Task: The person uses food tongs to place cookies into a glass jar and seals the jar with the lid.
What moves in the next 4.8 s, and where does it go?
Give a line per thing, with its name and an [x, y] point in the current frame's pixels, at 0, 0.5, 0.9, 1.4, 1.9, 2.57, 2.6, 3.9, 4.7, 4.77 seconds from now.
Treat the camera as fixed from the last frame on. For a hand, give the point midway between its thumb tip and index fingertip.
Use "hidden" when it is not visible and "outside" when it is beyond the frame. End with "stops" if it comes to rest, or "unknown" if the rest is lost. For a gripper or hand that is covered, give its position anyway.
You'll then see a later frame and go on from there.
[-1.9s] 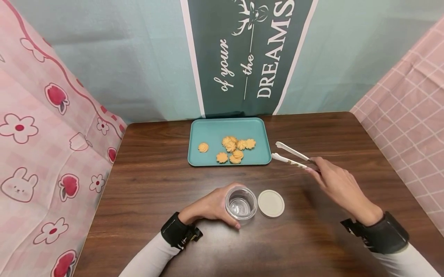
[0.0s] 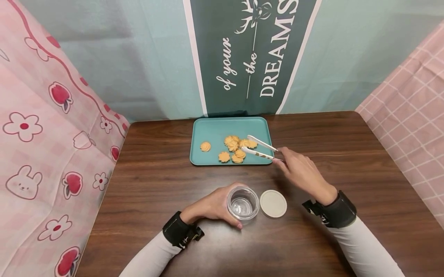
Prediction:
white food tongs: [265, 151] [263, 153] [259, 156] [257, 158] [257, 158] [256, 158] [256, 158] [266, 150] [266, 154] [265, 155]
clear glass jar: [243, 205] [243, 205] [242, 203] [234, 190] [231, 188] [230, 186] stops
yellow flower-shaped cookie: [241, 153] [241, 153] [241, 153] [241, 153] [240, 153] [240, 152] [240, 152] [245, 144] [243, 146] [243, 147]
left hand: [251, 211] [251, 211] [251, 208] [244, 195] [241, 192] [239, 191] stops
right hand: [282, 159] [278, 159] [273, 163] [272, 164] [271, 165] [270, 164] [270, 164] [282, 157] [284, 163] [284, 165]

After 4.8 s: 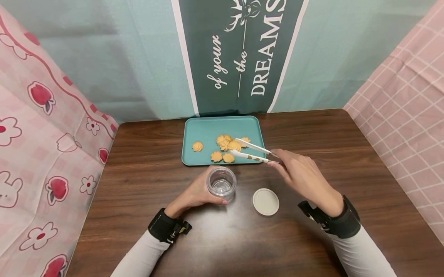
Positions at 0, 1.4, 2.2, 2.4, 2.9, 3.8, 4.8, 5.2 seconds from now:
white food tongs: [257, 153] [248, 175] [252, 161] [255, 153] [252, 148] [249, 152] [246, 159] [246, 160]
yellow flower-shaped cookie: [234, 145] [224, 175] [224, 186] stops
right hand: [276, 163] [267, 181] [272, 166] [272, 161] [268, 153] [264, 156] [260, 162] [259, 164]

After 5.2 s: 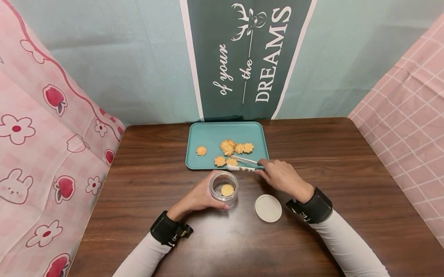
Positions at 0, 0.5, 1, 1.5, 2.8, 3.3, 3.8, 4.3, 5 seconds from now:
white food tongs: [249, 165] [249, 164] [250, 162] [254, 158] [257, 154] [257, 155] [257, 156] [256, 162] [252, 170]
yellow flower-shaped cookie: [232, 162] [232, 162] [232, 159] [235, 155] [237, 150] [237, 151] [236, 152] [232, 158] [227, 169]
right hand: [263, 169] [263, 169] [264, 166] [267, 163] [272, 159] [273, 161] [274, 163] [274, 167] [270, 175]

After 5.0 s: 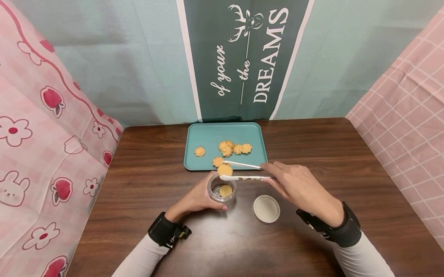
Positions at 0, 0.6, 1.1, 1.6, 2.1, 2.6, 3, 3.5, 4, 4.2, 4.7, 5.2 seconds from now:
white food tongs: [250, 172] [249, 178] [250, 171] [258, 151] [265, 144] [268, 143] [266, 146] [265, 151] stops
yellow flower-shaped cookie: [225, 170] [223, 179] [226, 189] stops
right hand: [267, 176] [265, 182] [268, 174] [277, 158] [281, 151] [282, 149] [281, 151] [280, 155] [279, 158] stops

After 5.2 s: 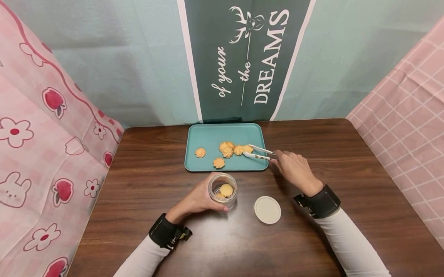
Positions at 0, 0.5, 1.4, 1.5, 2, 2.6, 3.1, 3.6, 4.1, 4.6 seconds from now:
white food tongs: [264, 155] [266, 155] [268, 150] [268, 150] [269, 149] [269, 149] [269, 151] [265, 157] [261, 164] [255, 175]
yellow flower-shaped cookie: [248, 148] [249, 148] [250, 144] [250, 144] [250, 142] [249, 142] [246, 144] [240, 151] [234, 160] [227, 174]
right hand: [280, 160] [281, 159] [283, 156] [284, 156] [285, 154] [286, 154] [286, 157] [284, 162] [279, 168] [272, 178]

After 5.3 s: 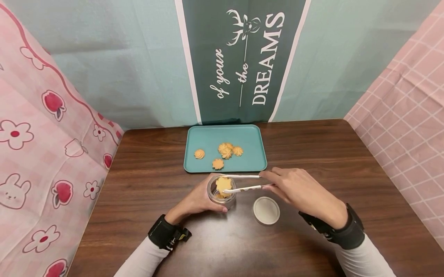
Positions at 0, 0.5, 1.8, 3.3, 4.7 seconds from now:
white food tongs: [250, 182] [250, 181] [256, 153] stops
right hand: [268, 185] [266, 183] [270, 157] [267, 157] [271, 161]

